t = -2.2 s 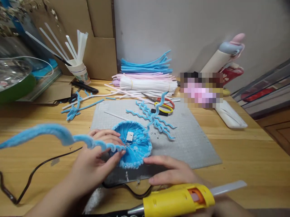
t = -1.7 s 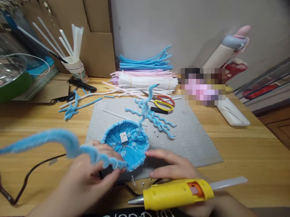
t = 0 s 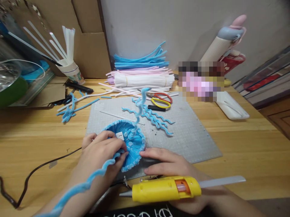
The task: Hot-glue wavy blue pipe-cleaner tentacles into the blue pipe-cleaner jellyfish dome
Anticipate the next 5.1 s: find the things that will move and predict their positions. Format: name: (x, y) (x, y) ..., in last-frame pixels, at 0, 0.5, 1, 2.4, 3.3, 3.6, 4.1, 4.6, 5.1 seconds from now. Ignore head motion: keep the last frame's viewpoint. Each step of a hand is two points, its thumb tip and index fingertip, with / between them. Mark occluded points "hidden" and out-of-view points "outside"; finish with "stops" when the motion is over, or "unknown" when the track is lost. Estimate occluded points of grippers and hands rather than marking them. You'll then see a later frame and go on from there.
yellow hot glue gun: (165, 189) (165, 189) (163, 190) (156, 190) stops
long wavy blue pipe-cleaner tentacle: (93, 176) (96, 177) (89, 178) (97, 178) (98, 171) (115, 172) (93, 174) (82, 165) (98, 179)
right hand: (167, 206)/(144, 176) (163, 206)/(144, 176) (166, 207)/(143, 178) (162, 206)/(140, 181) (163, 210)/(141, 182) (162, 210)/(140, 182) (162, 207)/(140, 181) stops

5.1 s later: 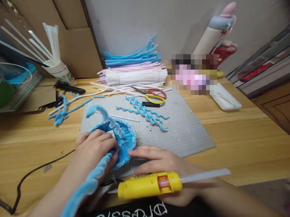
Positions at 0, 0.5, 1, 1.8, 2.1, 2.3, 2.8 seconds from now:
yellow hot glue gun: (149, 186) (170, 149) (153, 137) (156, 147) (151, 151) (154, 152) (151, 152)
blue pipe-cleaner jellyfish dome: (114, 142) (108, 135) stops
long wavy blue pipe-cleaner tentacle: (93, 180) (56, 172) (86, 190) (37, 170) (35, 173) (38, 173) (41, 172)
left hand: (116, 148)/(116, 153) (108, 147)/(109, 150) (121, 161)/(125, 162) (88, 139)/(88, 145) (89, 144)/(90, 150) (90, 144)/(92, 151) (91, 144)/(93, 151)
right hand: (156, 201)/(135, 179) (155, 169)/(145, 162) (131, 163)/(134, 148) (151, 162)/(139, 155) (152, 160)/(138, 162) (158, 158)/(140, 166) (153, 158)/(145, 169)

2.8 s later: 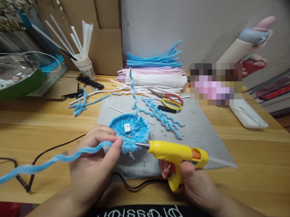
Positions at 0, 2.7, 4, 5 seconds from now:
yellow hot glue gun: (178, 157) (181, 154) (179, 156) (185, 148)
long wavy blue pipe-cleaner tentacle: (75, 156) (76, 154) (76, 153) (73, 137)
left hand: (117, 137)/(119, 145) (120, 138)/(122, 142) (120, 136)/(121, 140) (114, 127)/(113, 130)
right hand: (186, 164)/(167, 173) (187, 160)/(168, 170) (181, 162)/(166, 169) (193, 144)/(172, 160)

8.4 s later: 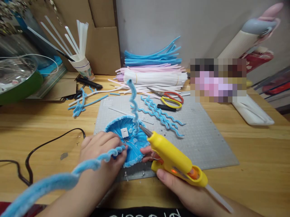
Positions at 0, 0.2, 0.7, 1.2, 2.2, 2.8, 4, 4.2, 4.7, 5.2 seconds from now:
yellow hot glue gun: (173, 160) (173, 160) (172, 158) (172, 157) (172, 157) (182, 155) (207, 138) stops
blue pipe-cleaner jellyfish dome: (127, 141) (127, 141) (127, 141) (127, 140) (127, 141) (127, 139) (125, 135) (124, 136) (124, 144) (131, 165)
long wavy blue pipe-cleaner tentacle: (86, 165) (82, 161) (100, 173) (96, 171) (83, 165) (84, 153) (83, 125) (97, 105) (112, 106) (115, 112)
left hand: (124, 145)/(119, 153) (123, 146)/(122, 151) (127, 147)/(127, 149) (126, 145)/(127, 148) (126, 144)/(124, 147) (128, 142)/(125, 139) (119, 140)/(118, 144) (121, 134)/(115, 141) (123, 138)/(120, 143) (129, 135)/(121, 146)
right hand: (156, 170)/(147, 158) (155, 169)/(147, 158) (155, 169)/(147, 154) (155, 168)/(148, 155) (155, 168)/(149, 155) (162, 163)/(157, 152) (157, 151)/(143, 143) (147, 144)/(134, 140) (148, 149)/(139, 153) (147, 155)/(144, 155)

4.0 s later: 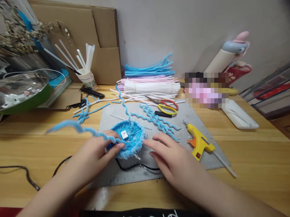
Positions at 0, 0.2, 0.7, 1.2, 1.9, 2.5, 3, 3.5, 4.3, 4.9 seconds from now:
blue pipe-cleaner jellyfish dome: (127, 139) (125, 140) (125, 147) (132, 165) (128, 143) (131, 144) stops
long wavy blue pipe-cleaner tentacle: (91, 131) (102, 113) (115, 114) (119, 119) (117, 113) (114, 133) (102, 169) (98, 167) (99, 153) (100, 144)
left hand: (122, 143)/(121, 148) (123, 139)/(118, 145) (125, 142)/(122, 146) (131, 138)/(124, 148) (126, 142)/(122, 143) (128, 149)/(131, 147) (129, 150)/(131, 151) (128, 152)/(132, 152) (126, 151)/(132, 149) (125, 149)/(131, 146)
right hand: (155, 153)/(142, 146) (146, 147)/(135, 144) (147, 151)/(139, 155) (145, 151)/(143, 151) (143, 157)/(137, 158) (145, 159)/(140, 159) (146, 158)/(140, 158) (146, 162)/(145, 162) (151, 162)/(148, 164) (142, 167)/(138, 161)

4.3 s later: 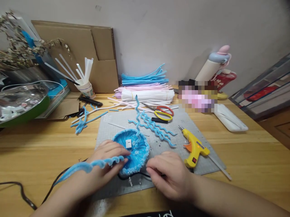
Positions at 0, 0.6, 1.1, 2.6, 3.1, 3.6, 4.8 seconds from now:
blue pipe-cleaner jellyfish dome: (130, 152) (131, 153) (132, 154) (131, 158) (132, 156) (132, 155) (131, 157)
long wavy blue pipe-cleaner tentacle: (99, 163) (100, 154) (87, 164) (100, 179) (95, 163) (90, 172) (96, 152)
right hand: (149, 170)/(147, 172) (141, 175)/(138, 170) (139, 178)/(137, 173) (141, 184)/(134, 176) (141, 183)/(134, 175) (159, 148)/(156, 143) (151, 155)/(146, 153)

